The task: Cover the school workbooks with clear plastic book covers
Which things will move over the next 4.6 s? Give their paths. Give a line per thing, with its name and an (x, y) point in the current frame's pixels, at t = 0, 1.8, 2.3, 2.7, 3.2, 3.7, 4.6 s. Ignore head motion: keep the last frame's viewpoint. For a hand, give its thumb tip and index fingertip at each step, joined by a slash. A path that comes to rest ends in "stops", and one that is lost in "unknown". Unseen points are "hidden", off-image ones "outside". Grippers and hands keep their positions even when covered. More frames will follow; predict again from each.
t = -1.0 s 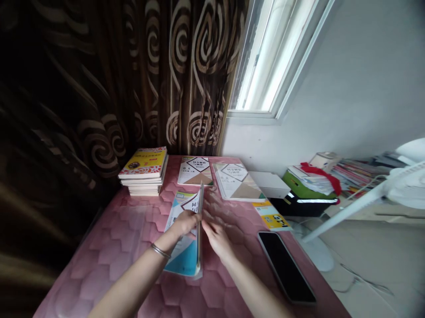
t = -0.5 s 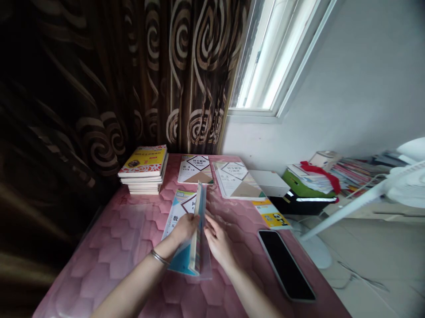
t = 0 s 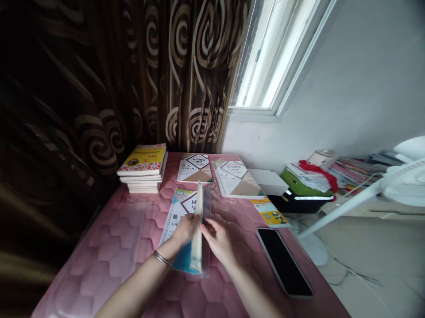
blue and white workbook: (185, 230) (206, 224) (207, 233) (209, 234) (208, 237) (204, 236) (196, 238)
clear plastic book cover: (205, 246) hidden hidden hidden hidden (168, 227) (223, 216)
left hand: (199, 215)/(199, 225) (177, 208)/(175, 216) unknown
right hand: (201, 224)/(201, 219) (233, 200)/(231, 187) (220, 185)/(213, 181) (208, 189)/(202, 185) (203, 215)/(197, 205) (231, 221)/(234, 214) (224, 219)/(222, 213)

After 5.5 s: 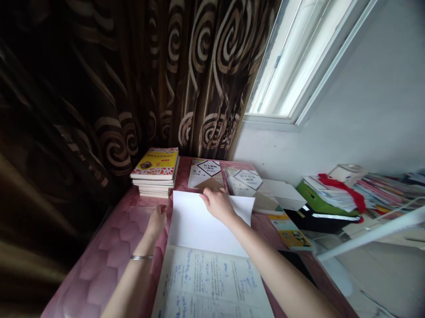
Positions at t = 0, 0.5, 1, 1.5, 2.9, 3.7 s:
blue and white workbook: (209, 253) (206, 277) (215, 276) (215, 281) (212, 274) (212, 276)
clear plastic book cover: (229, 229) (219, 227) (219, 227) (219, 227) (213, 209) (212, 206)
right hand: (202, 196)/(204, 199) (214, 268)/(211, 264) (265, 262)/(268, 245) (228, 254)/(225, 240) (194, 226)/(196, 226) (203, 222)/(201, 225)

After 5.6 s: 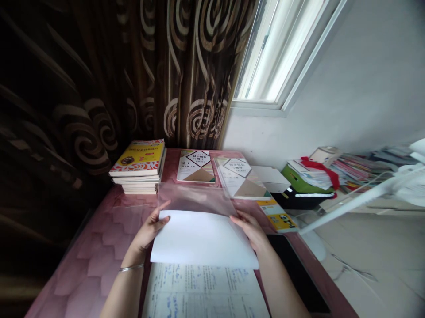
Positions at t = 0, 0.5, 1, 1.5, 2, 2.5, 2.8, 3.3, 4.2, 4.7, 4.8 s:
clear plastic book cover: (197, 199) (197, 196) (199, 196) (199, 197) (202, 198) (200, 196) (200, 205) (201, 209) (202, 205) stops
left hand: (170, 217)/(168, 201) (171, 215)/(169, 207) (172, 213)/(168, 208) (173, 220)/(168, 207) (173, 215)/(169, 210) (171, 215)/(166, 212) (170, 221)/(166, 214) (198, 236)/(202, 232) (203, 230)/(205, 220) (198, 230)/(198, 217) (199, 230)/(199, 216)
right hand: (230, 216)/(231, 212) (233, 211)/(235, 209) (239, 219)/(239, 225) (237, 219)/(239, 226) (242, 221)/(244, 227) (242, 215)/(239, 218) (237, 219)/(241, 219) (235, 224)/(232, 224) (230, 254)/(226, 244) stops

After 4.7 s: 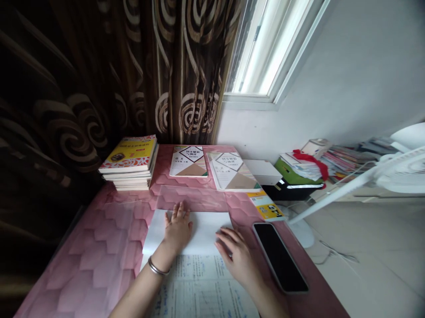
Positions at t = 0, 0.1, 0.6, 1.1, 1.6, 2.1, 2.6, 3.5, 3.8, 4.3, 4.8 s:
left hand: (189, 222)/(189, 210) (190, 222)/(190, 209) (209, 221)/(210, 207) (218, 216)/(216, 211) (219, 217)/(221, 210) (223, 215)/(227, 212) (202, 218)/(205, 207) (161, 212)/(167, 204) (158, 212)/(167, 205) (155, 210)/(164, 203) (155, 208)/(157, 206)
right hand: (219, 243)/(215, 235) (218, 243)/(215, 236) (219, 245)/(213, 238) (226, 241)/(223, 237) (223, 246)/(221, 243) (223, 248)/(221, 246) (209, 238)/(204, 230) (159, 246)/(167, 225) (164, 244)/(176, 223) (165, 245)/(178, 224) (164, 244)/(173, 224)

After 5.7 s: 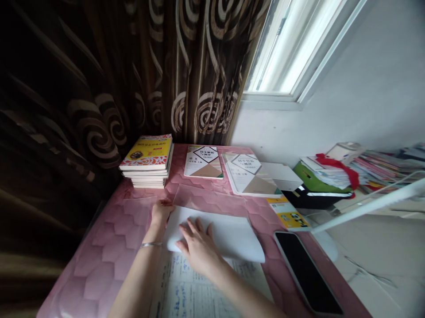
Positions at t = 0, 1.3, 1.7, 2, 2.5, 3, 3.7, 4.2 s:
right hand: (178, 240)/(180, 224) (179, 204)/(179, 206) (180, 203)/(179, 205) (180, 203)/(180, 205) (179, 204)/(179, 206) (179, 204)/(180, 205) (178, 204)/(179, 206) (186, 239)/(185, 232)

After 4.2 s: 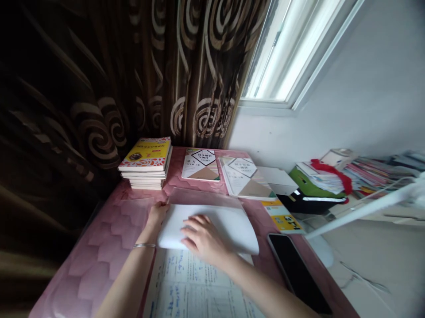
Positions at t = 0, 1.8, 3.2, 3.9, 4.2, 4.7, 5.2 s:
left hand: (171, 205)/(169, 207) (171, 210)/(169, 211) (170, 213)/(166, 218) (170, 215)/(166, 221) (169, 213)/(166, 218) (167, 216)/(167, 221) (165, 213)/(164, 219)
right hand: (182, 239)/(181, 232) (247, 217)/(244, 220) (245, 229)/(249, 238) (245, 228)/(250, 236) (244, 226)/(248, 238) (244, 227)/(246, 238) (243, 222)/(245, 234)

